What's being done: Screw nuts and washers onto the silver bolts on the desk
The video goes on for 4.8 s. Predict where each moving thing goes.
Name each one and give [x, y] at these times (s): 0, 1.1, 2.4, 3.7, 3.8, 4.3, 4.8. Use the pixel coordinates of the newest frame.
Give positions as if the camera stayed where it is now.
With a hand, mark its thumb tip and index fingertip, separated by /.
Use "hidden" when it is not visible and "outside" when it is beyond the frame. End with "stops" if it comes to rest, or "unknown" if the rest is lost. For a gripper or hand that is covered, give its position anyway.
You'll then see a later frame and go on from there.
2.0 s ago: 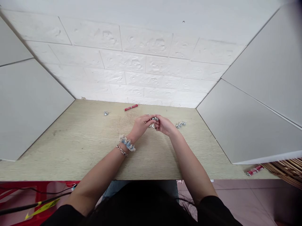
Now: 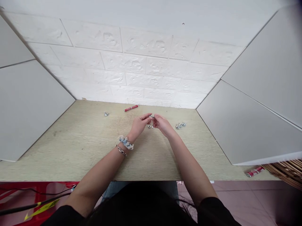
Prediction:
left hand: [152, 118]/[153, 115] [154, 119]/[155, 116] [151, 115]/[152, 120] [149, 114]/[151, 116] [150, 114]/[151, 116] [153, 117]/[154, 120] [153, 117]/[154, 121]
right hand: [154, 114]/[153, 119] [159, 110]/[156, 115] [152, 121]/[154, 117] [166, 127]/[166, 126] [164, 121]/[164, 119] [151, 121]/[149, 118] [152, 121]/[151, 119]

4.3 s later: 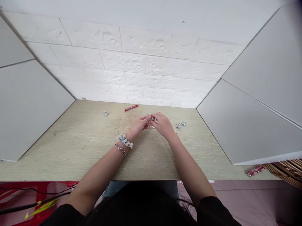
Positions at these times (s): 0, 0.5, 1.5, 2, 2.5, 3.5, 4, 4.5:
silver bolt: [153, 119] [153, 119] [150, 117] [156, 123] [158, 123] [158, 123] [158, 123] hidden
silver bolt: hidden hidden hidden hidden [153, 127] [150, 122] [150, 121] [151, 120]
silver nut: hidden hidden hidden hidden hidden hidden [178, 126] [153, 118]
left hand: [153, 117]/[154, 119] [153, 116]/[154, 121] [147, 113]/[148, 118] [154, 122]/[152, 123] [154, 129]/[154, 129] [152, 122]/[151, 127] [152, 121]/[152, 124] [154, 121]/[154, 115]
right hand: [151, 120]/[149, 118] [152, 121]/[151, 118] [152, 120]/[152, 116] [158, 125]/[157, 123] [167, 123]/[166, 120] [170, 120]/[170, 118] [179, 126]/[177, 126] [154, 116]/[155, 118]

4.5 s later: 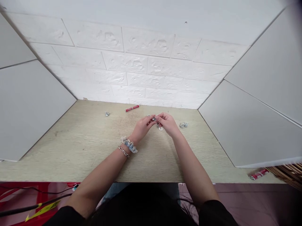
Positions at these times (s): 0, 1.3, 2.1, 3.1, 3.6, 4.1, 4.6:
left hand: [155, 122]/[155, 116] [155, 122]/[156, 117] [155, 119]/[154, 124] [153, 120]/[154, 116] stops

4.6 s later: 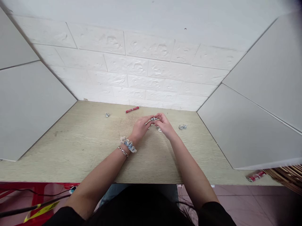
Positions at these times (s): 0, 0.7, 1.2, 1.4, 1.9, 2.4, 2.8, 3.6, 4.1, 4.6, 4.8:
right hand: [153, 120]/[155, 117] [156, 116]/[154, 120] [156, 116]/[153, 120] [154, 119]/[153, 120] [156, 115]/[155, 123] [155, 117]/[152, 120] [155, 120]/[156, 117] [156, 117]/[154, 122] [159, 116]/[157, 119] [156, 119]/[156, 118] [158, 115]/[156, 125]

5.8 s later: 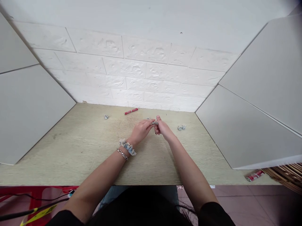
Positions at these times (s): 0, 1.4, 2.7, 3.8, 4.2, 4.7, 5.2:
silver bolt: [153, 123] [154, 122] [152, 119] [152, 119] [153, 121] [144, 115] [142, 114]
left hand: [153, 126]/[155, 121] [153, 124]/[156, 120] [151, 121]/[153, 119] [151, 121]/[153, 120] [152, 120]/[154, 126] [143, 114]/[145, 117] [141, 114]/[143, 117]
right hand: [156, 115]/[157, 128] [157, 116]/[155, 122] [156, 123]/[155, 119] [153, 122]/[155, 119] [155, 122]/[156, 120] [148, 129]/[148, 129] [143, 130]/[144, 130]

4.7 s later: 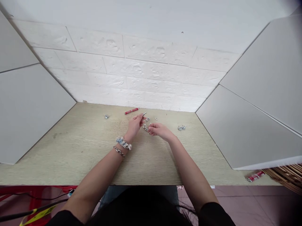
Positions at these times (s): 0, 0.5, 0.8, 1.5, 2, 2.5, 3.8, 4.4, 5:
silver bolt: [144, 114] [143, 113] [143, 114] [144, 115] [146, 117] [150, 123] [144, 117] [142, 116] [145, 118]
silver nut: [147, 129] [145, 125] [148, 123] [149, 120] [150, 118] [153, 123] [152, 122] hidden hidden
left hand: [144, 114]/[145, 117] [141, 113]/[143, 117] [142, 113]/[143, 116] [143, 114]/[145, 116] [144, 115]/[146, 118] [149, 121]/[150, 123] [142, 116]/[144, 118] [140, 115]/[142, 117] [143, 116]/[145, 120]
right hand: [148, 128]/[148, 129] [143, 129]/[144, 130] [146, 126]/[147, 126] [145, 131]/[146, 131] [149, 123]/[149, 116] [148, 124]/[148, 121] [150, 125]/[149, 122] [148, 132]/[145, 122] [149, 127]/[148, 118]

